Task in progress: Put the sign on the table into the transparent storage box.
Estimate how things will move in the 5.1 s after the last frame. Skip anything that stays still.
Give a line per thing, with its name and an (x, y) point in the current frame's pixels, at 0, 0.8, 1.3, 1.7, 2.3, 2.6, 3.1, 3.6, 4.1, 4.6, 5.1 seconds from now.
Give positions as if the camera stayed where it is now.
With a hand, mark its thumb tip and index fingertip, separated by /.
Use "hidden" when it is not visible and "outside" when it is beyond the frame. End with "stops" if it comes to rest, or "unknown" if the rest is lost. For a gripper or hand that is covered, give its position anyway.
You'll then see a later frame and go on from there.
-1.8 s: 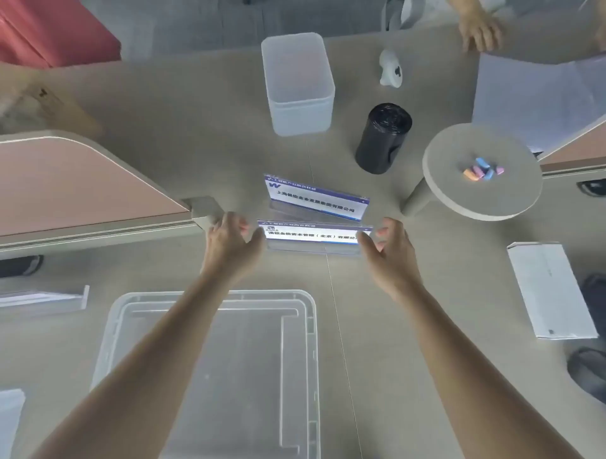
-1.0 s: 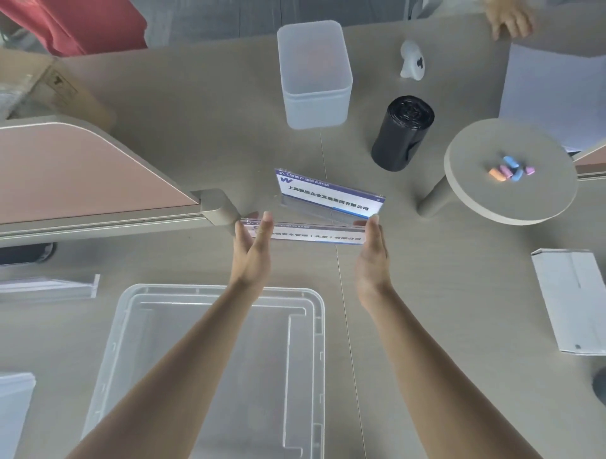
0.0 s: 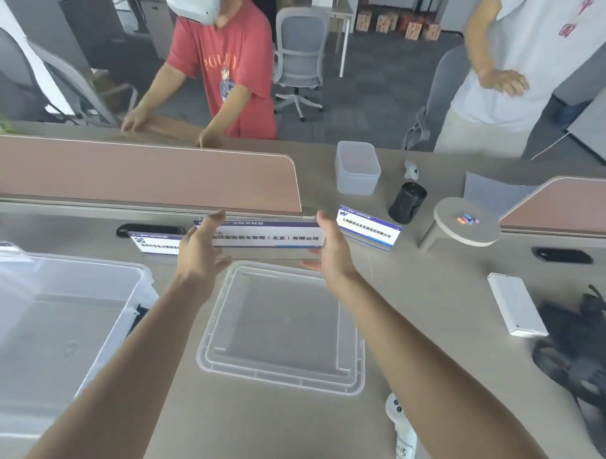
acrylic name sign with purple and white card: (265, 234) (12, 364) outside outside outside outside outside outside outside outside outside
left hand: (223, 217)/(221, 218) outside outside outside outside outside outside outside outside outside outside
right hand: (315, 212)/(301, 216) (58, 338)/(82, 334) outside outside outside outside (16, 313)/outside (4, 316)/outside (16, 311)/outside outside outside

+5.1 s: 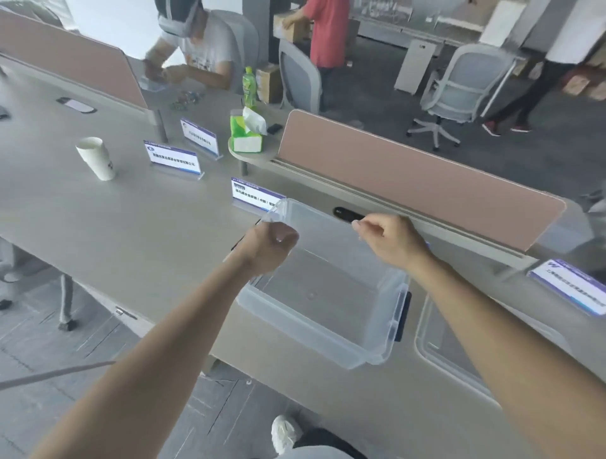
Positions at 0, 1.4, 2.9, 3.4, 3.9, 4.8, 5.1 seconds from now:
acrylic name sign with W logo: (571, 287) (571, 287) (571, 287) (572, 290) (602, 293) outside (557, 285)
left hand: (292, 234)/(292, 246) outside outside/(569, 268) (576, 264)/(552, 265) outside/(567, 263) outside/(589, 284) (564, 307)/(532, 296)
right hand: (356, 223)/(362, 239) outside outside outside outside outside outside

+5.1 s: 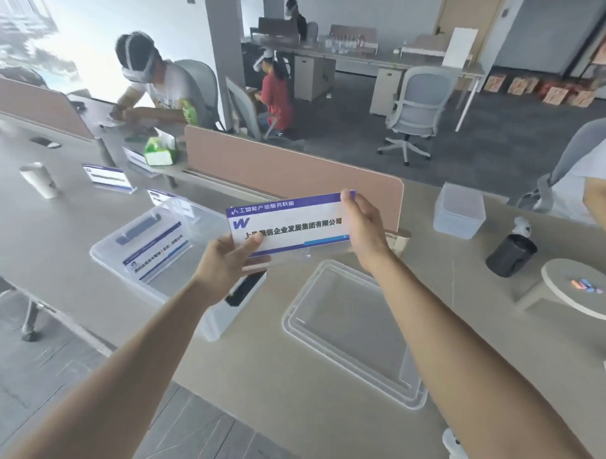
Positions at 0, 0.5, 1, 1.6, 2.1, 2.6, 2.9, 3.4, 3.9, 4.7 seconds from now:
acrylic name sign with W logo: (291, 227) (203, 230) (182, 221) (146, 218) (161, 236) (169, 251) (168, 257) (163, 257) (165, 257) (161, 271)
left hand: (264, 236)/(267, 237) (172, 241)/(181, 236) (180, 238)/(173, 225) (131, 236)/(138, 229) (145, 215)/(144, 212) (144, 206)/(142, 202) (148, 210)/(153, 218) (148, 210)/(154, 217) (147, 210)/(154, 219) (168, 189)/(171, 197)
right hand: (340, 194)/(333, 213) (240, 187)/(235, 207) (190, 178)/(201, 200) (135, 192)/(187, 204) (171, 219)/(167, 224) (174, 231)/(175, 242) (175, 242)/(170, 243) (169, 240)/(162, 241) (166, 240)/(163, 248) (170, 202)/(178, 218)

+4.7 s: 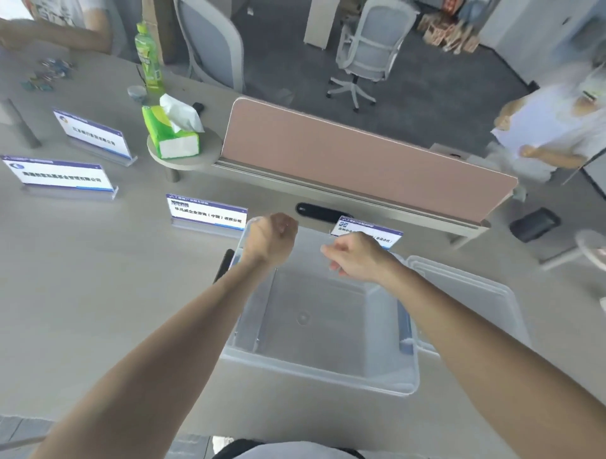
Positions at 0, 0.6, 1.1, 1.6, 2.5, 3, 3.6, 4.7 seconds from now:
acrylic name sign with SC logo: (367, 233) (367, 233) (367, 233) (367, 237) (382, 224) (414, 205) (421, 201) (355, 252)
left hand: (292, 221)/(293, 231) (363, 232)/(359, 239) (365, 212)/(363, 220) (362, 230)/(352, 210) (381, 222)/(377, 209) (409, 213)/(403, 214) (395, 233)/(390, 222) (333, 242)/(334, 256)
right hand: (325, 248)/(333, 266) (422, 251)/(418, 258) (428, 235)/(422, 242) (396, 236)/(399, 226) (413, 228)/(416, 227) (441, 214)/(464, 174) (417, 211)/(407, 217) (363, 221)/(353, 225)

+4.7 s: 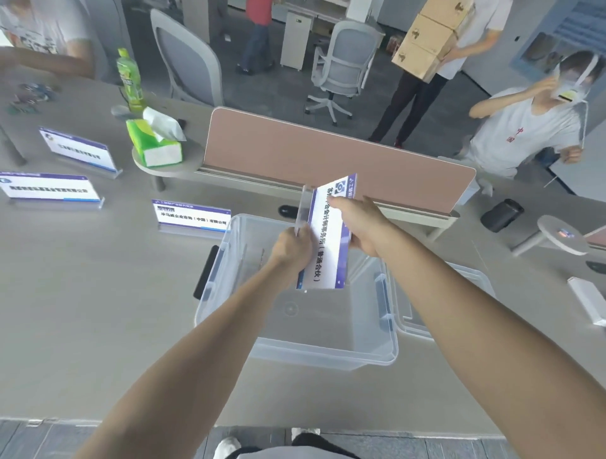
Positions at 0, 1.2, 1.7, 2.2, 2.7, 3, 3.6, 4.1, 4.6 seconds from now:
acrylic name sign with SC logo: (327, 233) (275, 297) stops
acrylic name sign with dark rectangular logo: (192, 218) (192, 218) (192, 218) (192, 218) (192, 218) (192, 218) (193, 218) (197, 231) (183, 224)
left hand: (306, 225)/(309, 241) (223, 239)/(224, 248) (224, 239)/(224, 247) (229, 238)/(218, 235) (243, 228)/(223, 245) (217, 232)/(208, 254) (151, 211)/(148, 209) (162, 208)/(163, 201) (142, 204)/(144, 199)
right hand: (330, 203)/(322, 209) (278, 282)/(275, 284) (275, 279)/(276, 279) (286, 237)/(287, 258) (304, 222)/(308, 243) (289, 207)/(295, 226) (202, 200)/(206, 203) (199, 210)/(204, 210) (195, 195)/(191, 196)

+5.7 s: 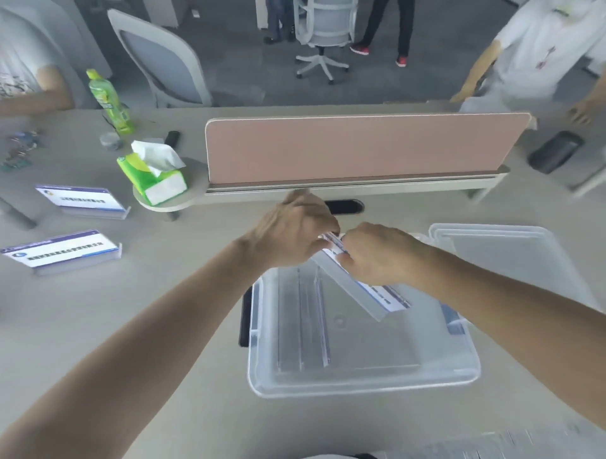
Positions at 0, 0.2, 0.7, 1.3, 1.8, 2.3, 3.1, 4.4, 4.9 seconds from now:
acrylic name sign with dark rectangular logo: (360, 279) (375, 266) (389, 272) (369, 314) (350, 315) (345, 314) (346, 316) (294, 436) hidden
left hand: (328, 238)/(333, 227) (350, 210)/(321, 189) (368, 272)/(385, 285) (308, 286)/(310, 274) (270, 292)/(265, 263) (269, 293)/(266, 264) (276, 290)/(266, 263) (49, 383)/(13, 432) outside
right hand: (341, 248)/(362, 258) (379, 253)/(393, 262) (398, 221)/(403, 254) (377, 278)/(379, 288) (350, 282)/(348, 293) (335, 282)/(339, 287) (337, 287)/(339, 293) (79, 353)/(117, 349) (44, 327)/(64, 330)

